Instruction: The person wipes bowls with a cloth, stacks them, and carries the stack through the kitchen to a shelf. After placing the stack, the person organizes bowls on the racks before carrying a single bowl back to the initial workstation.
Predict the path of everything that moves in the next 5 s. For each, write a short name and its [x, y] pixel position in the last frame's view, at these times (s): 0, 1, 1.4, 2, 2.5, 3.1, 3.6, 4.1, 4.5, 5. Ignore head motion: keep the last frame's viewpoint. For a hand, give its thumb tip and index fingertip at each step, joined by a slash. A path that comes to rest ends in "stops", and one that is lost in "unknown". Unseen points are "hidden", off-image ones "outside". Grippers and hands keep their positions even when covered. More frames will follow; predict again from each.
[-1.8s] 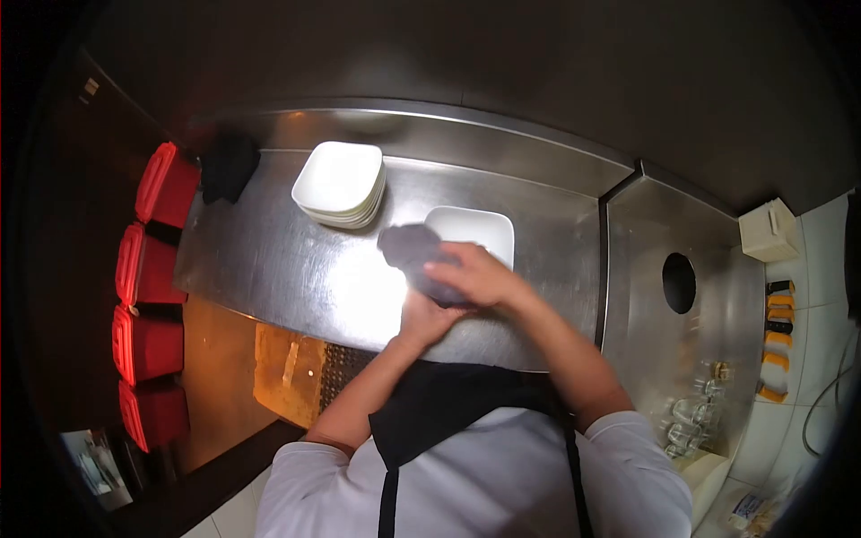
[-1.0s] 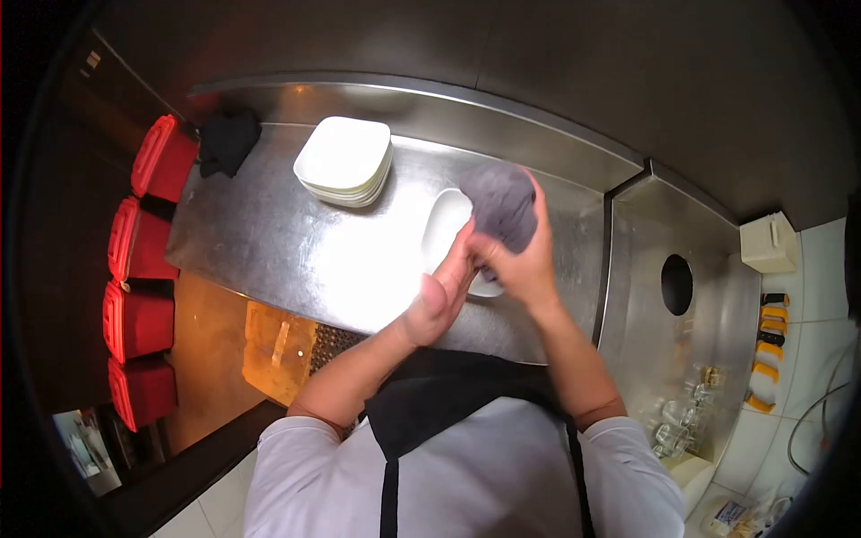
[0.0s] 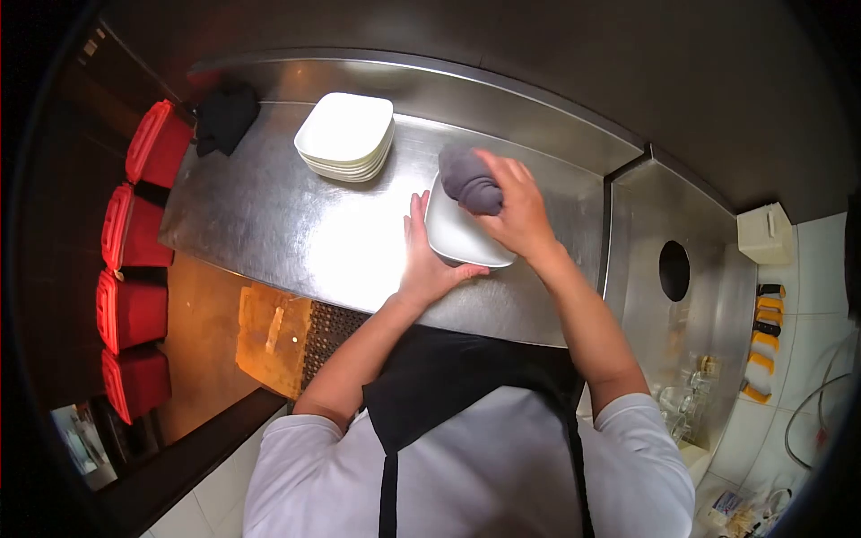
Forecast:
purple-gray cloth: [470, 180] [603, 221] [574, 130] [483, 212] [566, 190] [467, 194] [469, 195] [553, 197] [544, 239] [484, 211]
white square bowl: [471, 219] [500, 204] [500, 161] [444, 101] [344, 122] stops
white square bowl: hidden [546, 230] [546, 230] [546, 230] [546, 230] [546, 230] [546, 230] [483, 199] [551, 173] [498, 132]
left hand: [486, 273]/[410, 195] [489, 227]/[497, 224] [493, 233]/[511, 203] [458, 183]/[473, 158] [334, 165]/[347, 153] [472, 264]/[418, 189] [476, 267]/[423, 190] [468, 262]/[473, 221] [491, 227]/[505, 214] [455, 226]/[465, 201]
right hand: [464, 216]/[476, 163] [602, 240]/[615, 214] [568, 133]/[575, 99] [511, 160]/[481, 145] [612, 188]/[582, 164] [448, 238]/[461, 181] [479, 232]/[472, 188] [607, 205]/[572, 173] [504, 282]/[558, 231] [434, 277]/[477, 212]

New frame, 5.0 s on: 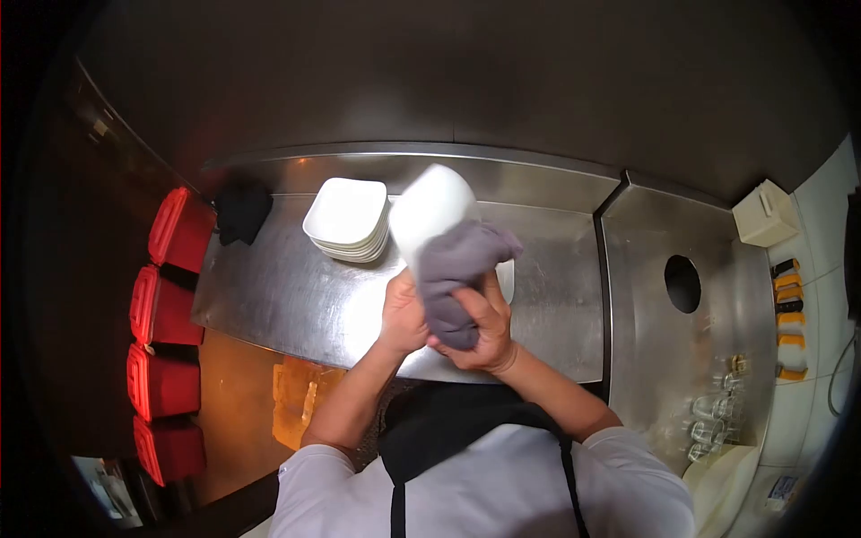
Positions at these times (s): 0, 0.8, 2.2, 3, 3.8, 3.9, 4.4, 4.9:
purple-gray cloth: [457, 276] [526, 254] [454, 262] [598, 228] [457, 287] [447, 250] [481, 275] [532, 262]
white square bowl: [435, 221] [345, 206] [343, 208] [343, 208] [343, 208] [343, 208] hidden hidden
white square bowl: [472, 275] [472, 275] [472, 275] [477, 270] [434, 217] [418, 213] [359, 197] [344, 203]
left hand: [441, 291]/[449, 269] [339, 247]/[348, 235] [472, 314]/[436, 272] [479, 313]/[478, 303] [434, 295]/[440, 273] [439, 310]/[446, 286] [362, 248]/[371, 240] [339, 236]/[346, 200]
right hand: [427, 334]/[449, 278] [562, 251]/[527, 234] [461, 303]/[464, 258] [630, 256]/[611, 223] [424, 342]/[428, 290] [435, 302]/[440, 234] [520, 260]/[500, 244] [544, 252]/[531, 231]

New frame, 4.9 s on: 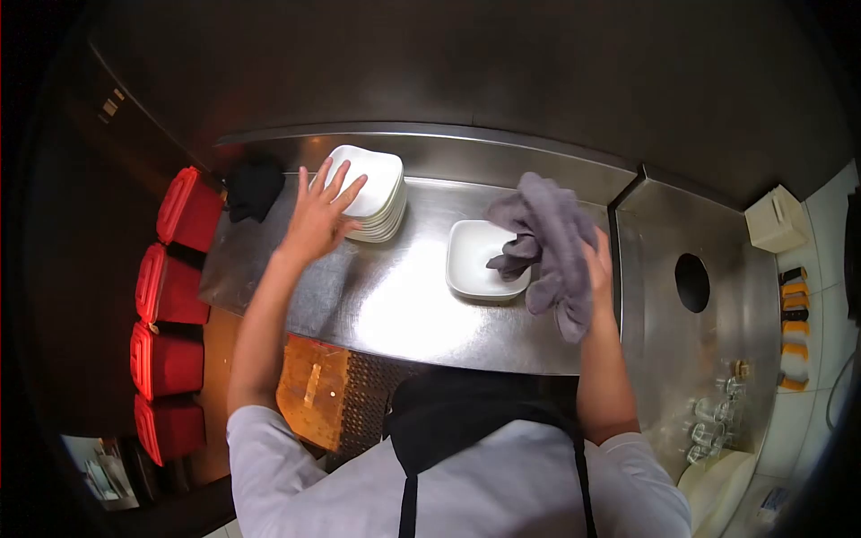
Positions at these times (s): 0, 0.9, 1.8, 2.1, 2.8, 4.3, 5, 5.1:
purple-gray cloth: [550, 247] [473, 238] [523, 248] [534, 202] [470, 276] [523, 199] [491, 207] [487, 239]
white square bowl: [487, 260] [487, 260] [510, 232] [477, 224] [445, 178] [355, 178] stops
left hand: [354, 213]/[363, 177] [489, 303]/[441, 248] [491, 284]/[500, 265] [475, 284]/[495, 271] [439, 243]/[452, 223] [485, 301]/[431, 244] [489, 302]/[437, 248] [487, 297]/[440, 246]
right hand: [563, 237]/[550, 216] [467, 273]/[474, 254] [486, 299]/[501, 265] [525, 203]/[515, 189] [502, 214]/[475, 211] [520, 205]/[521, 183] [485, 247]/[488, 225] [472, 268]/[479, 249]

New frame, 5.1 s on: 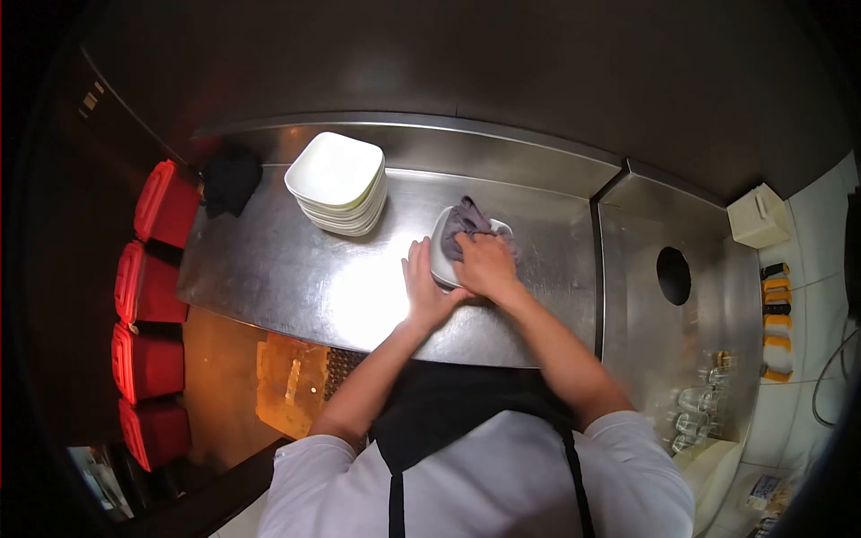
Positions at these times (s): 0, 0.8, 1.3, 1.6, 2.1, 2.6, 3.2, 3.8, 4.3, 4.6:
purple-gray cloth: [470, 231] [573, 242] [501, 233] [523, 176] [533, 241] [511, 241] [439, 261] [447, 260] [573, 222] [579, 238]
white square bowl: [471, 249] [481, 228] [446, 193] [472, 224] [333, 162] stops
left hand: [470, 290]/[422, 239] [475, 256]/[487, 246] [452, 247]/[466, 230] [475, 297]/[488, 276] [315, 203]/[326, 197] [360, 228]/[346, 189] [454, 289]/[422, 254] [456, 294]/[425, 251] [464, 296]/[462, 270] [488, 290]/[489, 276]
right hand: [455, 262]/[461, 241] [546, 266]/[562, 232] [464, 279]/[481, 232] [521, 181]/[492, 174] [558, 216]/[538, 203] [506, 228]/[504, 216] [427, 269]/[425, 258] [448, 232]/[433, 235] [609, 202]/[580, 185] [617, 222]/[593, 202]

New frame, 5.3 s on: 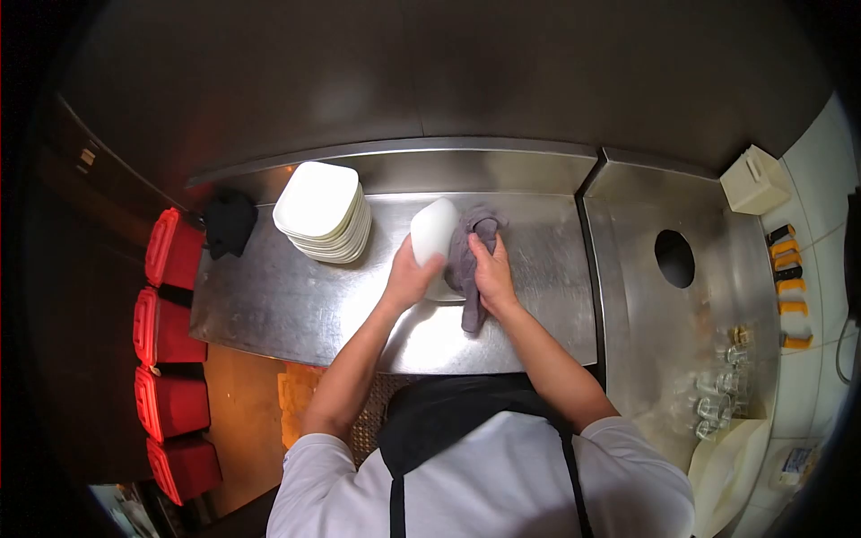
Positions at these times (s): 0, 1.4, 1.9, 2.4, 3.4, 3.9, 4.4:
purple-gray cloth: [471, 258] [499, 223] [506, 240] [445, 231] [437, 265] [572, 227] [466, 203]
white square bowl: [435, 237] [323, 186] [313, 197] stops
white square bowl: [448, 280] [448, 280] [448, 280] [448, 280] [448, 280] [453, 231] [421, 214]
left hand: [439, 250]/[435, 232] [337, 232]/[347, 215] [305, 241]/[319, 219] [452, 304]/[403, 265] [453, 306]/[409, 259] [453, 251]/[463, 234] [441, 272]/[450, 256]
right hand: [473, 234]/[471, 225] [536, 193]/[502, 183] [539, 204]/[510, 195] [435, 264]/[441, 240] [447, 240]/[430, 241] [569, 250]/[566, 220] [462, 200]/[445, 193]

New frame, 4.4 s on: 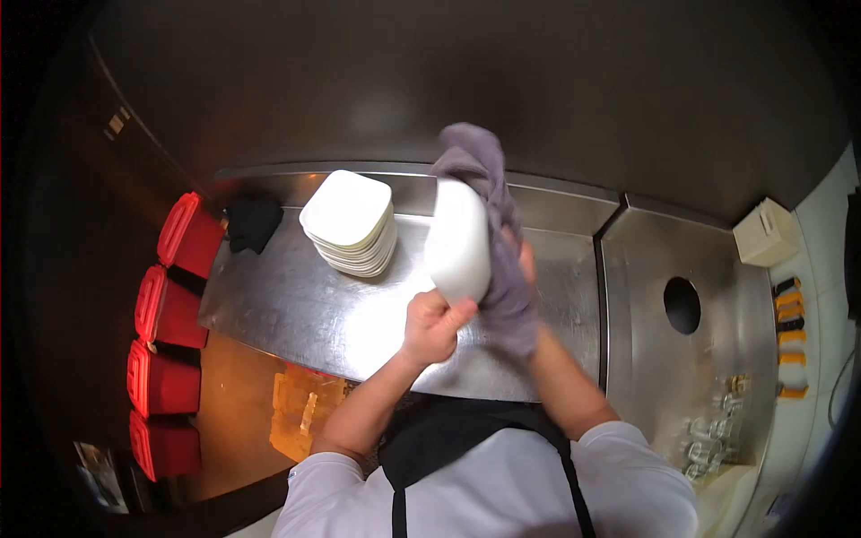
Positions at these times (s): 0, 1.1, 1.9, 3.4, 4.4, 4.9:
purple-gray cloth: [495, 235] [493, 293] [465, 265] stops
stack of white square bowls: [351, 226] [351, 226] [349, 222] [357, 254] [190, 410] [158, 376]
white square bowl: [457, 242] [344, 204] [345, 210] [353, 243] [181, 407] [152, 372]
left hand: [468, 299]/[477, 284] [318, 242]/[329, 235] [317, 203]/[333, 181] [298, 231]/[333, 228] [170, 431]/[190, 415] [148, 399]/[164, 389]
right hand: [493, 233]/[477, 224] [506, 248]/[490, 245] [377, 196]/[388, 184] [393, 229]/[379, 241] [159, 367]/[172, 374] [130, 330]/[143, 342]

